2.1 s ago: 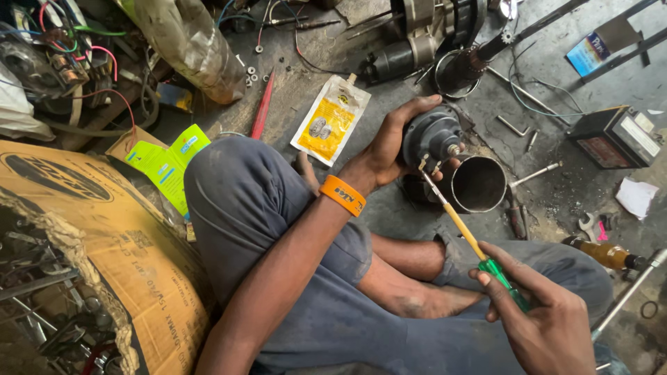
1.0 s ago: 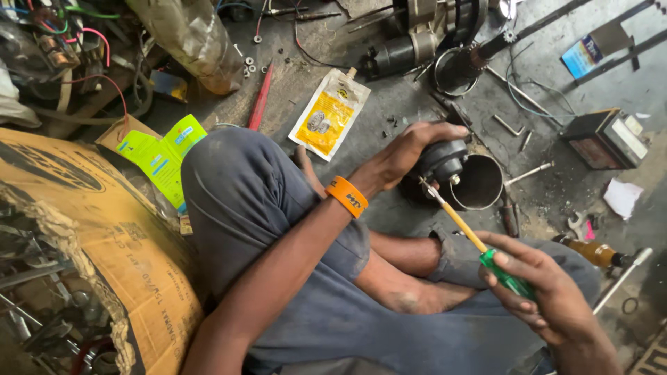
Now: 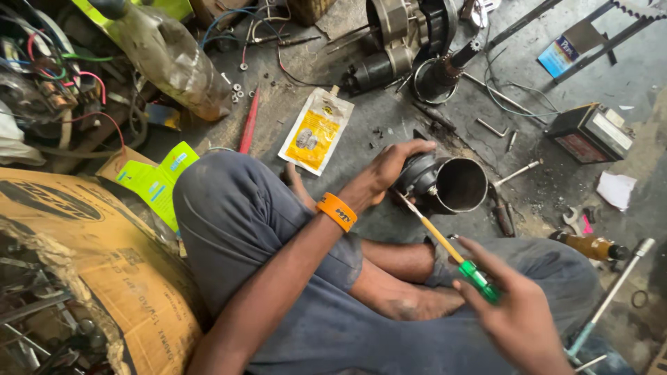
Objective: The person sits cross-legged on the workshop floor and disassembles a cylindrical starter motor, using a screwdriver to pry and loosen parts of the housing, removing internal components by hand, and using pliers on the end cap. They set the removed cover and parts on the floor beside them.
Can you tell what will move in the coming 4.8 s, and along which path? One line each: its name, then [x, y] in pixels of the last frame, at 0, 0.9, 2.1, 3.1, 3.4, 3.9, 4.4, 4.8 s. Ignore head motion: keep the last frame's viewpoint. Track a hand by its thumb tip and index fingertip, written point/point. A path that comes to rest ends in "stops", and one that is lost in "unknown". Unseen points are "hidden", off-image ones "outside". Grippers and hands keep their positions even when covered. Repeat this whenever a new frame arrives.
green-handled screwdriver with yellow shaft: [448, 247] [456, 261] [464, 244] [444, 258] [451, 258] [439, 268] [396, 270] [406, 278]
black round end cap with terminals: [421, 175] [428, 183] [428, 177] [437, 194] [442, 195] [439, 191] [423, 160] [430, 161]
round diaphragm plate with tan gasket ring: hidden hidden hidden [439, 156] [445, 157] [442, 155] [414, 127] [423, 123]
left hand: [426, 142]/[437, 155] [445, 154]/[445, 169] [439, 153]/[438, 167] [455, 178]/[438, 160] [459, 178]/[438, 155] [457, 173]/[445, 161] [434, 130]/[426, 140] [439, 136]/[428, 129]
right hand: [467, 291]/[472, 246] [485, 304]/[464, 271] [479, 278]/[486, 244] [442, 256]/[430, 252] [434, 262]/[430, 247] [429, 259]/[426, 254] [403, 274]/[409, 267] [429, 184]/[421, 183]

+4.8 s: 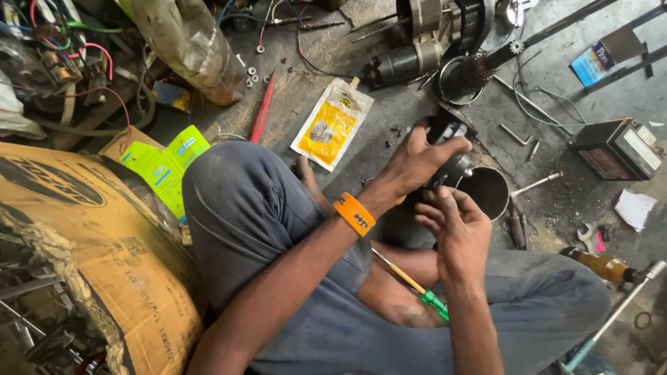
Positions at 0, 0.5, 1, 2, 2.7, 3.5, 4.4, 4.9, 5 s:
black round end cap with terminals: [451, 169] [450, 134] [422, 93] [459, 179] [473, 193] [544, 219] [540, 196] stops
round diaphragm plate with tan gasket ring: [448, 128] [426, 102] [387, 70] [441, 167] [446, 185] [462, 186] [450, 170] [393, 130] [389, 125]
left hand: [465, 144]/[451, 134] [457, 118]/[426, 105] [413, 72]/[410, 69] [447, 143]/[465, 151] [443, 155]/[470, 165] [443, 149]/[485, 172] [432, 128]/[456, 141] [392, 107]/[393, 119] [391, 112]/[388, 116]
right hand: [447, 192]/[438, 190] [434, 167]/[422, 163] [381, 149]/[392, 144] [474, 199]/[486, 185] [488, 209]/[504, 200] [545, 222]/[537, 198] [546, 211]/[536, 186] stops

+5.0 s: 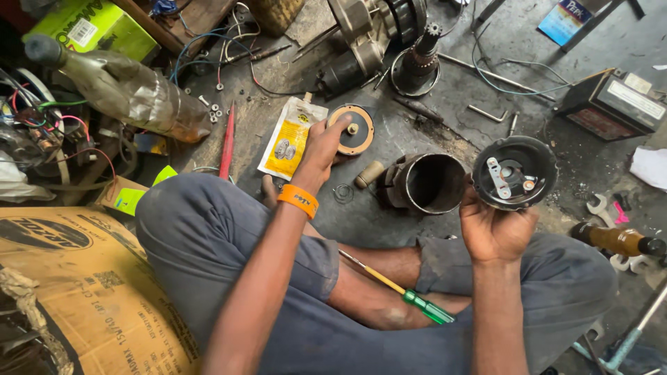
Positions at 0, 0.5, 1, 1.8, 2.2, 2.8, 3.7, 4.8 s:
black round end cap with terminals: [514, 173] [512, 174] [515, 175] [507, 175] [498, 178] [454, 185] [461, 197] [467, 191]
round diaphragm plate with tan gasket ring: [351, 129] [352, 130] [339, 115] [382, 110] [378, 107] [370, 103] stops
left hand: [347, 116]/[350, 120] [354, 118]/[345, 112] [338, 103]/[334, 96] [383, 99]/[380, 81] [434, 98]/[431, 81] [444, 219]/[458, 140] [447, 223]/[468, 147] [437, 211]/[457, 142]
right hand: [526, 185]/[510, 161] [529, 186]/[512, 161] [533, 184]/[518, 164] [524, 185]/[512, 161] [516, 188]/[507, 165] [477, 195]/[465, 170] [490, 200]/[471, 174] [502, 201]/[483, 173]

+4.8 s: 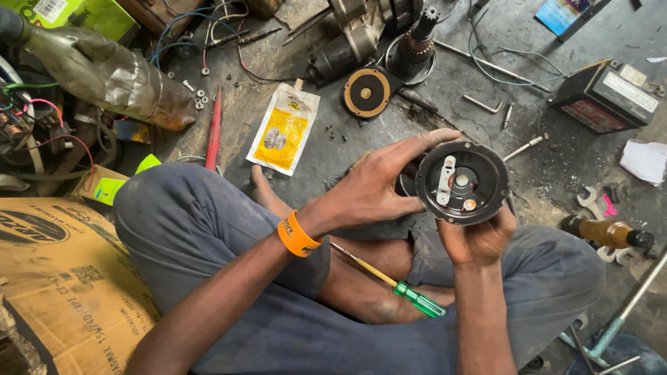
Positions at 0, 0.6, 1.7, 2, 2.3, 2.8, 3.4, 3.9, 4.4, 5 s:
green-handled screwdriver with yellow shaft: [388, 280] [388, 280] [388, 280] [388, 281] [460, 283] [496, 284] [503, 284] [490, 286] [489, 288] [475, 275]
black round end cap with terminals: [462, 182] [468, 173] [407, 152] [399, 146] [422, 168] [426, 182] [421, 174] [418, 188] [417, 183] [417, 173]
left hand: [432, 204]/[454, 132] [425, 209]/[451, 129] [418, 157]/[428, 154] [413, 149]/[422, 143] [430, 189]/[433, 142] [438, 206]/[440, 159] [442, 197]/[447, 169] [435, 209]/[443, 168] [432, 201]/[434, 165] [434, 195]/[432, 155]
right hand: [496, 193]/[478, 164] [504, 186]/[490, 160] [490, 184]/[473, 180] [417, 304]/[421, 284] [455, 308]/[452, 292] [513, 330]/[527, 301] [526, 334]/[534, 306] [528, 338]/[492, 306] [518, 347]/[497, 302] [492, 346]/[476, 299]

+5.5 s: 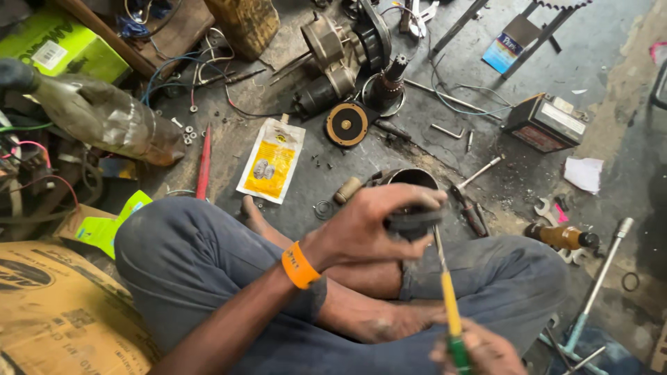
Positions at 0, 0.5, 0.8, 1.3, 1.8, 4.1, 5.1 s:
green-handled screwdriver with yellow shaft: [451, 307] [409, 374] [462, 359] [478, 350] [460, 341] [472, 325] [485, 295]
black round end cap with terminals: [414, 221] [469, 331] [458, 298] [429, 250] [429, 254] [420, 237] [406, 227]
left hand: [427, 242]/[441, 204] [431, 364]/[506, 291] [448, 328]/[474, 271] [445, 270]/[449, 235] [440, 272]/[458, 235] [424, 217]/[443, 219] [420, 208]/[418, 202]
right hand: [464, 341]/[436, 320] [430, 372]/[449, 323] [442, 372]/[440, 355] outside/[463, 343] outside/[466, 335] outside/[476, 341] [506, 346]/[514, 306]

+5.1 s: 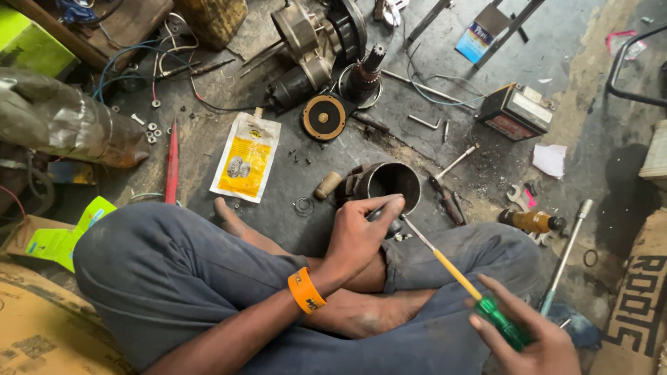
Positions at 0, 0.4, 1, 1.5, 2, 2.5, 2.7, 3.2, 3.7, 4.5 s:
green-handled screwdriver with yellow shaft: [465, 283] [459, 290] [461, 289] [461, 289] [463, 292] [465, 286] [465, 288] [471, 284] [474, 285] [467, 360]
black round end cap with terminals: [388, 222] [390, 220] [387, 218] [390, 219] [387, 218] [383, 212] [385, 211] [385, 212] [386, 211] [448, 299]
left hand: [401, 203]/[399, 196] [403, 206]/[403, 198] [401, 206]/[402, 198] [404, 204]/[403, 196] [410, 210]/[404, 200] [404, 202]/[399, 197] [405, 203]/[399, 196] [405, 204]/[399, 195] [407, 204]/[400, 191] [453, 331]/[459, 277]
right hand: [484, 329]/[491, 290] [485, 333]/[483, 303] [487, 336]/[478, 300] [498, 319]/[470, 308] [492, 322]/[477, 302] [483, 321]/[485, 295] [493, 317]/[474, 305] [504, 316]/[487, 302] [503, 323]/[495, 299] [458, 360]/[457, 338]

